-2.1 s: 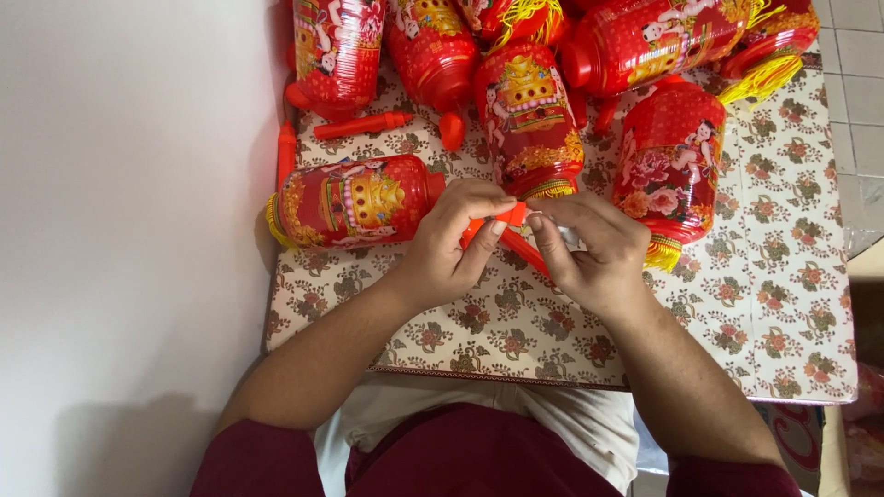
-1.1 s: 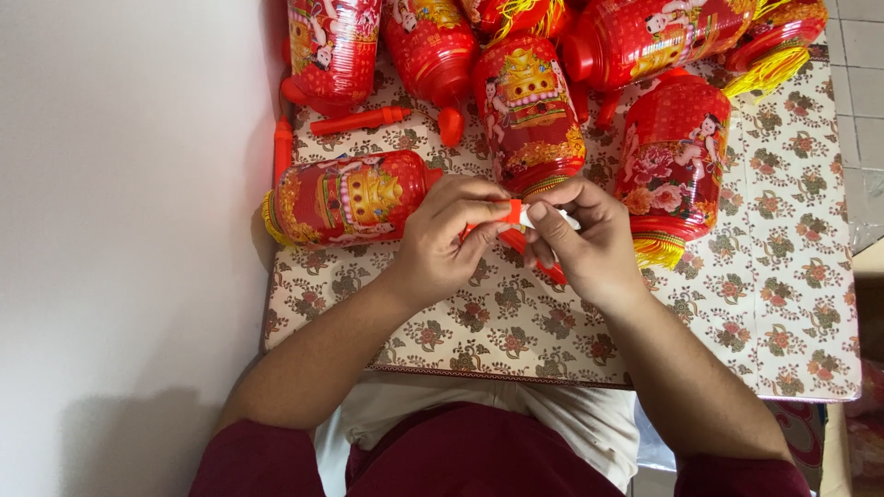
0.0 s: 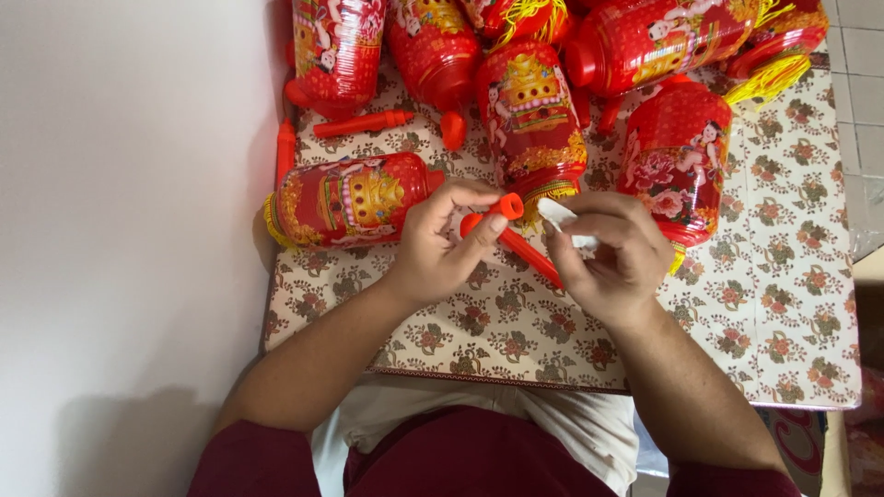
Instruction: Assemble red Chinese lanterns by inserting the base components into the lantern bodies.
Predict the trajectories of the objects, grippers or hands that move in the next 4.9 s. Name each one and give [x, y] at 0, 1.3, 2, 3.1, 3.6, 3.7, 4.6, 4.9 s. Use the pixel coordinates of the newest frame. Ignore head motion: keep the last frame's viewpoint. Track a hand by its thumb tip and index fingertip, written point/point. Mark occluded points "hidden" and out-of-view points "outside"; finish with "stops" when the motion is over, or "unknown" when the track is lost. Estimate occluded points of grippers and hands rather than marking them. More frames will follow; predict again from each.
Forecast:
small white plastic piece: [564, 221] [532, 217] [523, 228] [536, 217] [532, 222] [530, 223] [527, 230] [524, 228]
left hand: [503, 225]/[501, 204] [512, 229]/[523, 193] [510, 236]/[510, 199] [509, 235]/[515, 197] [511, 238]/[521, 194] [511, 237]/[519, 194] [513, 231]/[524, 190] [517, 235]/[526, 195]
right hand: [561, 222]/[567, 226] [533, 219]/[536, 219] [525, 227]/[523, 224] [537, 216]/[538, 207] [532, 224]/[536, 213] [528, 228]/[532, 216] stops

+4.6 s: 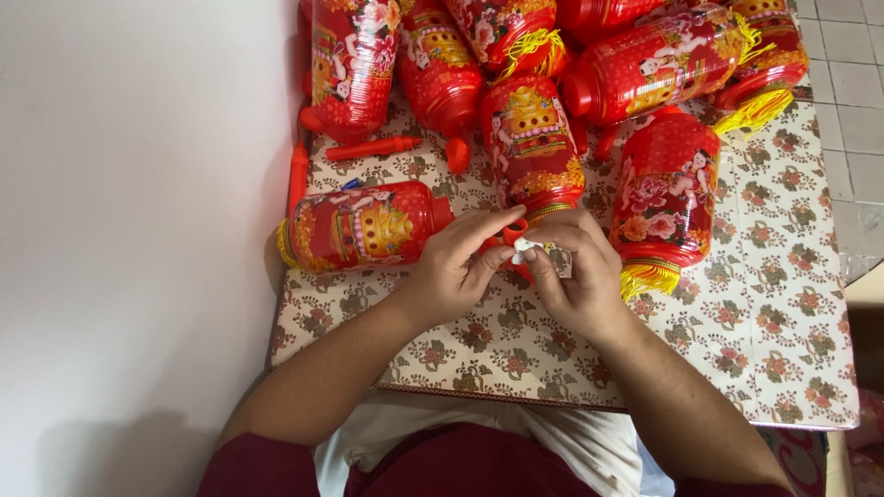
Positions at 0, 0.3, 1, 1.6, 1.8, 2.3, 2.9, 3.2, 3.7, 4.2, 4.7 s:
left hand: [512, 248]/[522, 209] [516, 252]/[524, 214] [512, 253]/[518, 222] [510, 253]/[517, 222] [509, 252]/[514, 208] [508, 248]/[522, 207] [512, 256]/[506, 223] [516, 254]/[516, 211] [511, 248]/[516, 203] [516, 248]/[522, 204] [512, 243]/[513, 203]

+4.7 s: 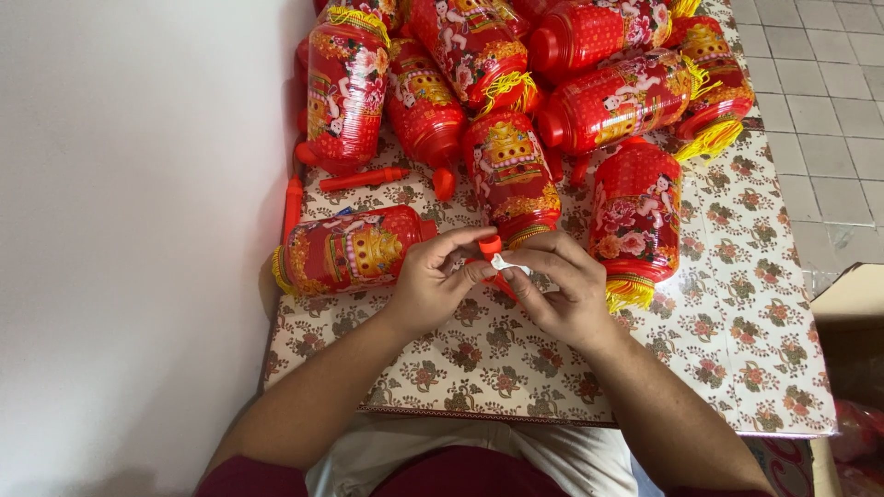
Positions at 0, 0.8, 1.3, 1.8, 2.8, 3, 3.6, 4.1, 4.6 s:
left hand: [494, 266]/[494, 229] [498, 277]/[493, 238] [508, 277]/[506, 238] [506, 277]/[506, 242] [485, 259]/[495, 227] [482, 258]/[495, 231] [503, 275]/[505, 237] [496, 270]/[497, 232] [493, 271]/[509, 244]

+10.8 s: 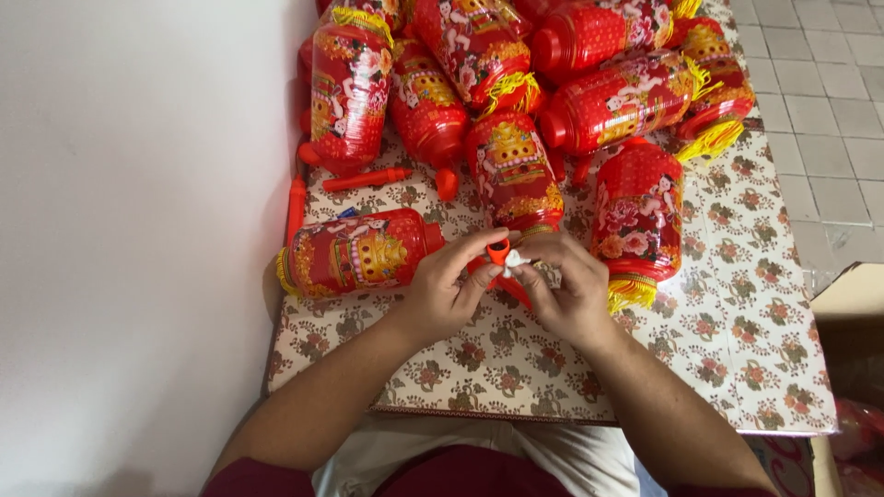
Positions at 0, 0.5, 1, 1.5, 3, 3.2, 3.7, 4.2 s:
red plastic tube handle: [496, 253] [496, 262] [492, 254] [487, 266] [479, 262] [478, 264] [493, 264] [488, 258]
small white plastic piece: [515, 260] [517, 258] [508, 262] [509, 260] hidden hidden [533, 260] [532, 263]
left hand: [494, 263]/[505, 229] [496, 274]/[504, 238] [491, 271]/[495, 234] [489, 269]/[504, 239] [483, 264]/[492, 246] [479, 261]/[490, 251] [497, 269]/[504, 258] [494, 261]/[503, 244]
right hand: [516, 262]/[517, 256] [517, 259]/[522, 253] [508, 262]/[511, 255] [514, 260]/[508, 250] [505, 260]/[501, 264] [504, 267]/[497, 272] [511, 263]/[514, 254] [512, 259]/[508, 256]

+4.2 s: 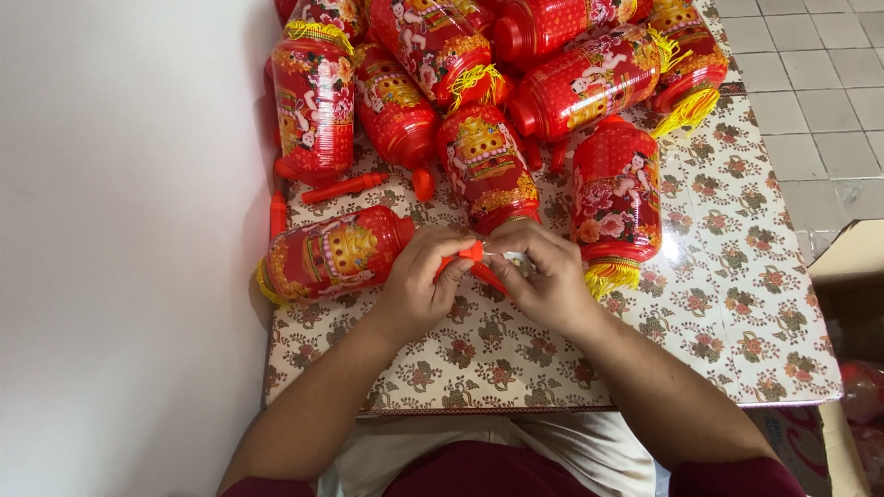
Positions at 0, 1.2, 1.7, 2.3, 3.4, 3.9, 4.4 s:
small white plastic piece: [508, 255] [493, 243] [496, 242] [490, 251] [481, 260] stops
right hand: [488, 253]/[482, 252] [502, 243]/[489, 234] [503, 236]/[482, 226] [486, 252]/[477, 238] [490, 254]/[477, 248] [492, 255]/[479, 253] [490, 255]/[477, 256]

